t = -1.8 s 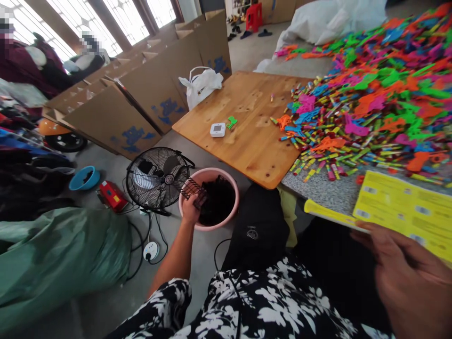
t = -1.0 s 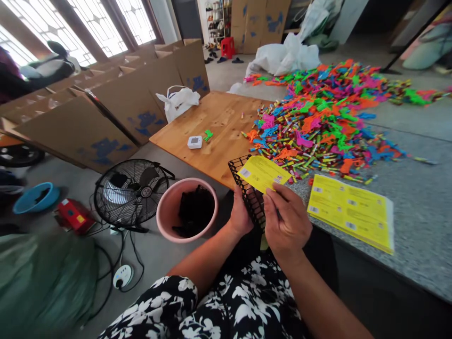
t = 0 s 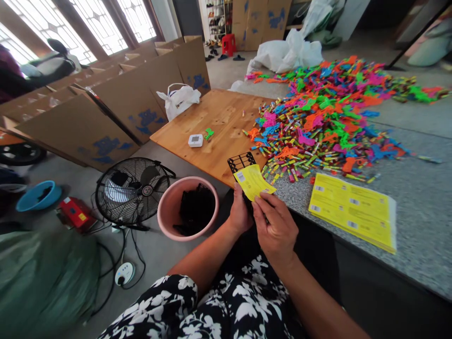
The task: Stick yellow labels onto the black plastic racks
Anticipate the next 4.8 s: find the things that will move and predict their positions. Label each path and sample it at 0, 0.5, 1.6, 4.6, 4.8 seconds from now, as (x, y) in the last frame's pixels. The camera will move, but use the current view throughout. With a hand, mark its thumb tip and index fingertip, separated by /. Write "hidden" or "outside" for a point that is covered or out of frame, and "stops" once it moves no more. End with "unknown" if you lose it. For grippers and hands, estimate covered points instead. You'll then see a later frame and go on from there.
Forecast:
black plastic rack: (246, 179) (248, 178) (263, 203) hidden hidden
yellow label: (254, 183) (255, 183) (264, 201) hidden hidden
left hand: (234, 180)/(263, 180) (234, 180)/(266, 181) (247, 186)/(276, 199) (225, 163)/(218, 153) (240, 168)/(235, 157)
right hand: (256, 207)/(253, 198) (252, 208)/(249, 201) (283, 189)/(270, 194) (316, 210)/(319, 209) (332, 215)/(326, 212)

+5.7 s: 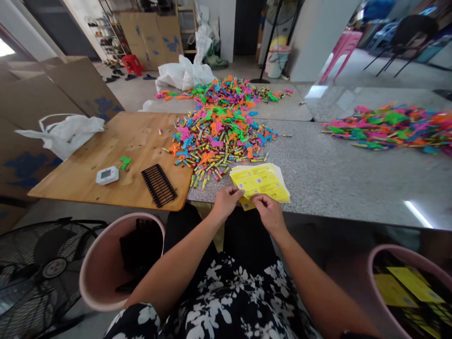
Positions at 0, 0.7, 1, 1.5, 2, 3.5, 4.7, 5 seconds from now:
black plastic rack: (159, 186) (159, 186) (159, 186) (159, 186) (159, 186) (159, 186) (159, 186) (147, 183)
yellow label sheet: (257, 183) (245, 186) (248, 192) (243, 196) (243, 205) (243, 207) (241, 189) (241, 189)
left hand: (244, 192)/(242, 194) (242, 194)/(247, 187) (232, 197)/(238, 193) (225, 192)/(237, 192) (239, 197)/(241, 193) (249, 203)/(245, 197) (195, 181)/(184, 176) (163, 189)/(148, 189)
right hand: (254, 199)/(251, 203) (241, 203)/(255, 181) (261, 187)/(277, 169) (253, 193)/(254, 183) (252, 200)/(243, 195) (262, 192)/(254, 195) unknown

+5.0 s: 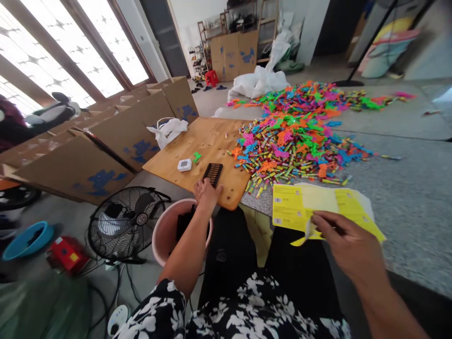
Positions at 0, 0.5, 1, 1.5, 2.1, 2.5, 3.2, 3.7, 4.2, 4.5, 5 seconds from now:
black plastic rack: (211, 177) (210, 184) (235, 206) (251, 209) (247, 207) (252, 212) (256, 213) (348, 239) hidden hidden hidden
yellow label sheet: (305, 209) (305, 209) (305, 209) (305, 209) (305, 209) (305, 209) (305, 209) (305, 209) (305, 208) (305, 227) (285, 219)
yellow label: (305, 234) (277, 216) (255, 201) (248, 195) (245, 200) (250, 205) (256, 207) (338, 242) hidden hidden hidden
left hand: (221, 185)/(209, 182) (213, 190)/(202, 181) (227, 194)/(241, 192) (228, 191)/(260, 197) (226, 189)/(257, 192) (231, 189)/(257, 194) (242, 190)/(258, 195) (277, 205)/(287, 217) (282, 217)/(276, 224) (284, 236)/(284, 228) (281, 220)/(289, 219)
right hand: (316, 217)/(316, 214) (292, 215)/(293, 208) (271, 211)/(274, 202) (259, 209)/(262, 201) (252, 215)/(254, 209) (254, 214)/(252, 211) (263, 213)/(265, 223) (360, 251)/(334, 250) outside (304, 227)/(313, 219) (300, 231)/(307, 224)

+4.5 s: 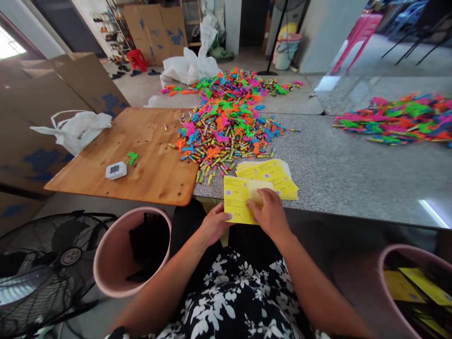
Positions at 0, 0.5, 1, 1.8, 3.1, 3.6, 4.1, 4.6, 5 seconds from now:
yellow label sheet: (248, 200) (232, 199) (237, 197) (235, 200) (234, 177) (238, 181) stops
yellow label: hidden hidden hidden hidden (345, 186) (227, 225) (215, 227) (216, 225) (177, 211)
left hand: (233, 213)/(234, 206) (229, 200)/(237, 197) (231, 198)/(239, 193) (228, 200)/(238, 197) (226, 175)/(224, 175) (171, 220)/(174, 219) unknown
right hand: (248, 199)/(254, 191) (244, 204)/(249, 196) (257, 198)/(252, 197) (257, 198)/(253, 200) (333, 185)/(335, 191) (229, 213)/(233, 212) (210, 218)/(221, 216) (213, 215)/(224, 214) (187, 208)/(192, 207)

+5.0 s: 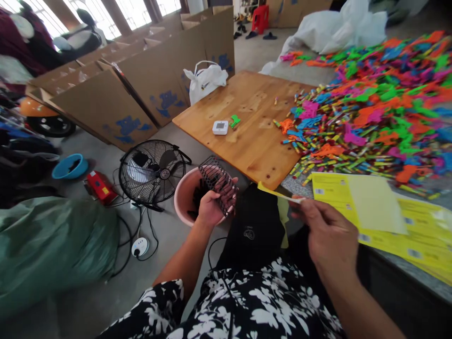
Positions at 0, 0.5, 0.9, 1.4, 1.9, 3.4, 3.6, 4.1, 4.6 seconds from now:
yellow label sheet: (355, 202) (355, 202) (355, 202) (355, 202) (355, 202) (355, 202) (355, 202) (358, 187) (359, 201)
yellow label: (279, 194) (288, 172) (283, 171) (278, 177) (281, 183) hidden hidden hidden hidden
black plastic rack: (219, 186) (262, 177) (267, 177) (268, 171) (278, 176) hidden hidden hidden hidden
left hand: (220, 196)/(229, 181) (259, 181)/(274, 177) (256, 178)/(284, 176) (261, 177)/(292, 180) (261, 175)/(289, 180) (226, 169)/(223, 165) (306, 199)/(297, 200) (334, 201)/(328, 206) (337, 209)/(330, 204)
right hand: (303, 200)/(300, 201) (300, 197)/(299, 190) (295, 195)/(293, 188) (284, 201)/(279, 194) (272, 213)/(273, 193) outside (416, 230)/(427, 228) (391, 195)/(391, 197) (400, 243)/(435, 247)

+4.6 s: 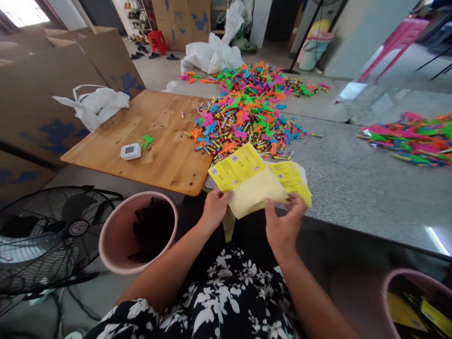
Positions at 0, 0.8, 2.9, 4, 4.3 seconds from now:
yellow label sheet: (247, 181) (252, 219) (257, 186) stops
yellow label: hidden hidden (220, 207) (204, 186) (192, 200)
black plastic rack: hidden hidden (120, 227) (182, 204) (197, 212)
left hand: (237, 192)/(236, 189) (244, 210)/(251, 201) (113, 223)/(120, 216) (179, 195)/(180, 198) (173, 194)/(177, 185)
right hand: (268, 200)/(284, 193) (252, 194)/(251, 196) (230, 207)/(235, 201) (221, 199)/(222, 194) (208, 213)/(203, 208)

